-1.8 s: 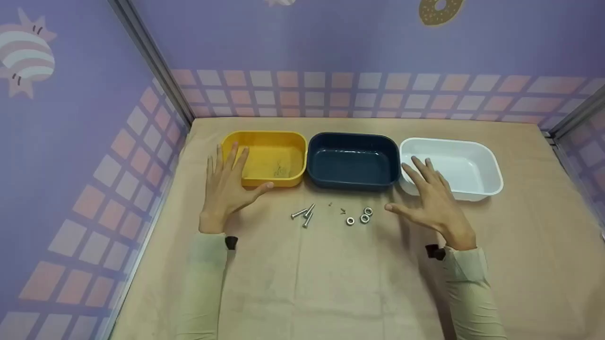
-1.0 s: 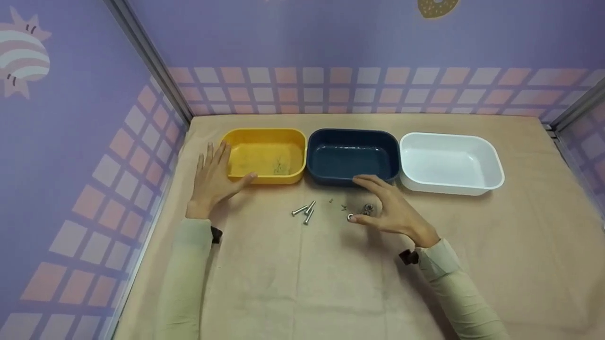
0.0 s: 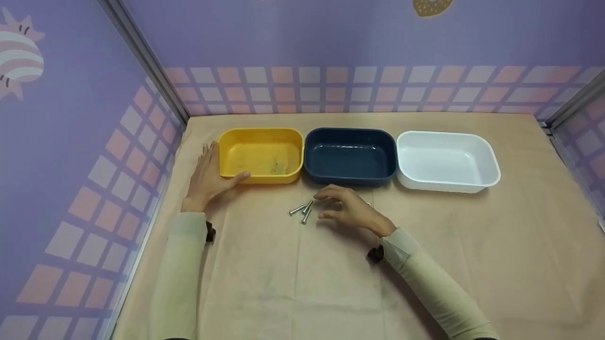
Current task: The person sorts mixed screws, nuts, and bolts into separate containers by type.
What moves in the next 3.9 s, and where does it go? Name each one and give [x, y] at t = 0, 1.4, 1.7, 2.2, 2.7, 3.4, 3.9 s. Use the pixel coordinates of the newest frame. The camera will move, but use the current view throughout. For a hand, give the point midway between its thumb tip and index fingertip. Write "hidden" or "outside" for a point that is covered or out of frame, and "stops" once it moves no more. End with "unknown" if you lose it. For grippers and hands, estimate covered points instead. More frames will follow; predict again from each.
long silver bolt: [306, 216] [307, 221] [308, 220] [307, 215] [303, 208] [290, 180] [282, 166]
right hand: [313, 204] [306, 216] [306, 217] [305, 213] [302, 204] [289, 176] [282, 161]

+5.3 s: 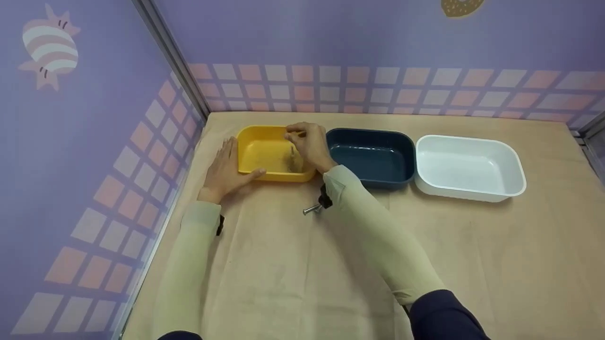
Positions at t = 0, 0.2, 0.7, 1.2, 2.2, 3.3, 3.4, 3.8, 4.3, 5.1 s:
right hand: [282, 129] [283, 130] [283, 132] [287, 135] [306, 158] [315, 188] [315, 190] [315, 200] [318, 207] [320, 210]

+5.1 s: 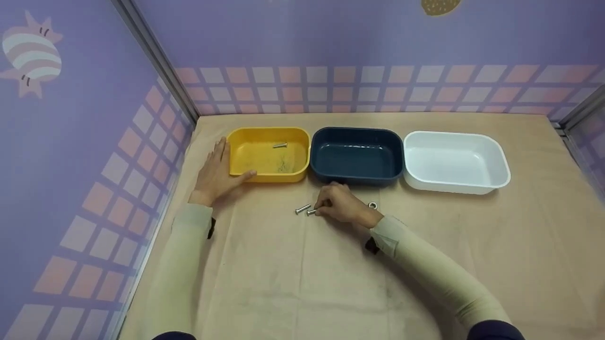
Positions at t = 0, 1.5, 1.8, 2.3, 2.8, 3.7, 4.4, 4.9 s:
long silver bolt: [313, 212] [302, 190] [299, 184] [289, 174] [275, 161] [265, 141] [288, 167] [288, 167]
right hand: [312, 209] [301, 188] [298, 182] [289, 171] [276, 158] [267, 139] [269, 137] [275, 139]

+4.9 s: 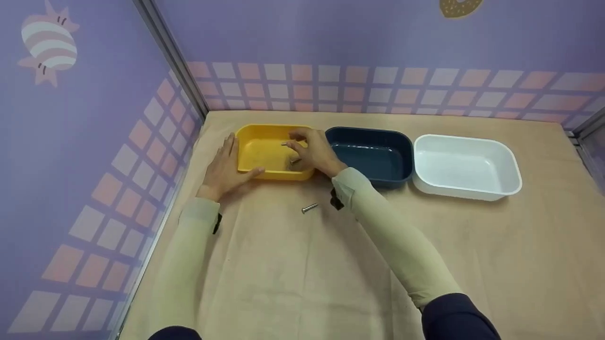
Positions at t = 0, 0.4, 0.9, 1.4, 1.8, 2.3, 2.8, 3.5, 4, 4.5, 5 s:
right hand: [284, 136] [287, 138] [296, 143] [298, 156] [299, 166] [305, 182] [308, 197] [308, 203] stops

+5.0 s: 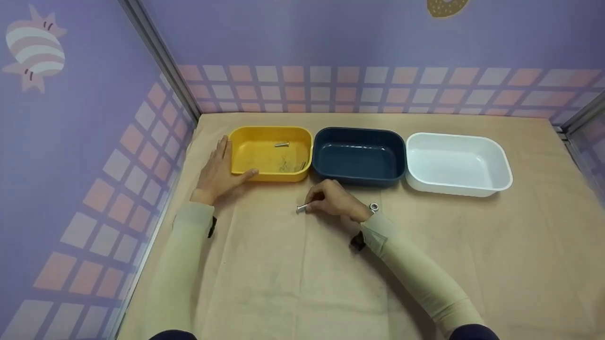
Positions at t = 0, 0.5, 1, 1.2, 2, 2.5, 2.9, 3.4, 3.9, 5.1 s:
long silver bolt: [303, 207] [299, 199] [296, 187] [294, 182] [284, 162] [277, 147] [276, 139] [273, 140] [276, 160] hidden
right hand: [302, 204] [300, 195] [295, 183] [292, 179] [282, 158] [276, 144] [274, 137] [271, 137] [270, 134] [282, 132]

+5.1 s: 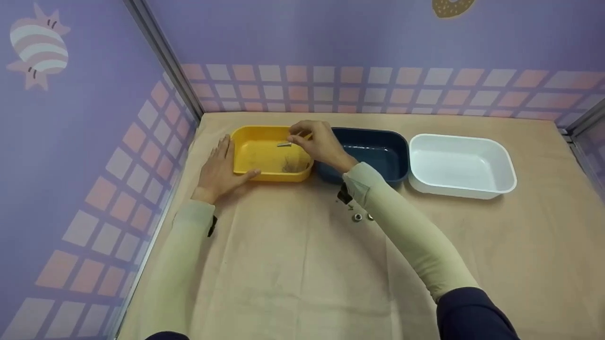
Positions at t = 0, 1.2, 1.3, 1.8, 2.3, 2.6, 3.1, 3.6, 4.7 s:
right hand: [285, 132] [313, 149] [316, 151] [332, 163] [340, 176] [341, 184] [345, 196] stops

